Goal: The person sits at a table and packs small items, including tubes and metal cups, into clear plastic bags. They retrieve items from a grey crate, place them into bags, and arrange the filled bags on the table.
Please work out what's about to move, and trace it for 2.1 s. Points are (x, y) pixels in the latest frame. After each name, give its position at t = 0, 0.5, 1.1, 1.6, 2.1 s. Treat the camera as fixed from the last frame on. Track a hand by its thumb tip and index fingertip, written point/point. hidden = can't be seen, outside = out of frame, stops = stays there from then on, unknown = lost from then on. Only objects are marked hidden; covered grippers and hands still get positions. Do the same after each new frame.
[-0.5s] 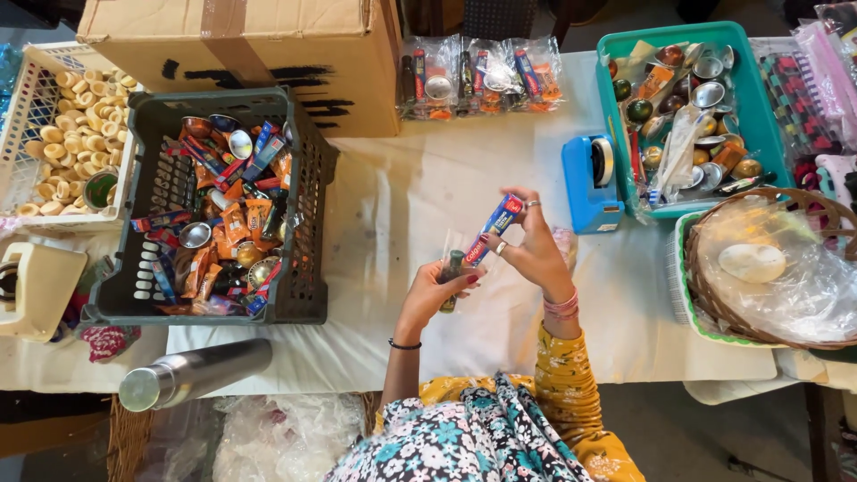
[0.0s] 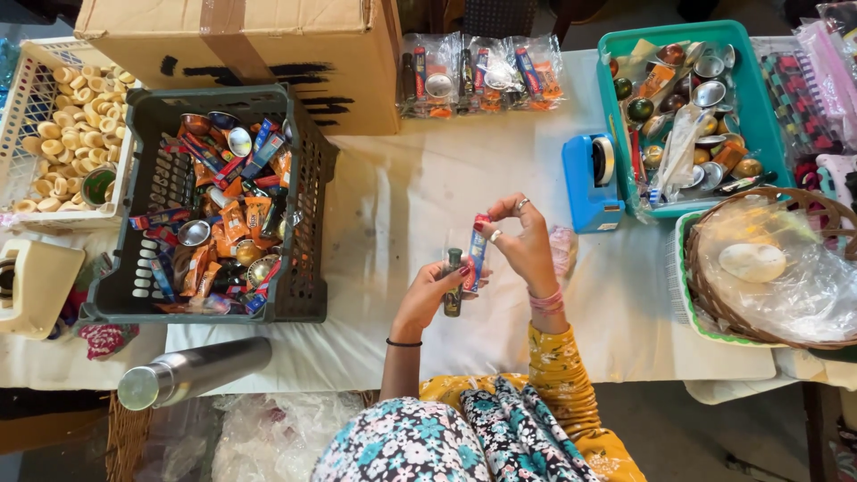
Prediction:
red and blue toothpaste tube: (477, 253) (457, 274) (441, 274) (450, 273) (448, 273)
clear plastic bag with small dark bottle: (458, 278) (448, 277) (432, 272) stops
small round beige cup: hidden hidden (466, 242) (467, 222) (473, 256)
left hand: (464, 268)/(477, 264) (453, 262)/(462, 260) (439, 265)/(440, 257) (450, 269)/(451, 260) (446, 267)/(445, 253)
right hand: (482, 225)/(494, 216) (465, 218)/(468, 224) (463, 240)/(463, 229) (474, 231)/(477, 215) (481, 244)/(471, 218)

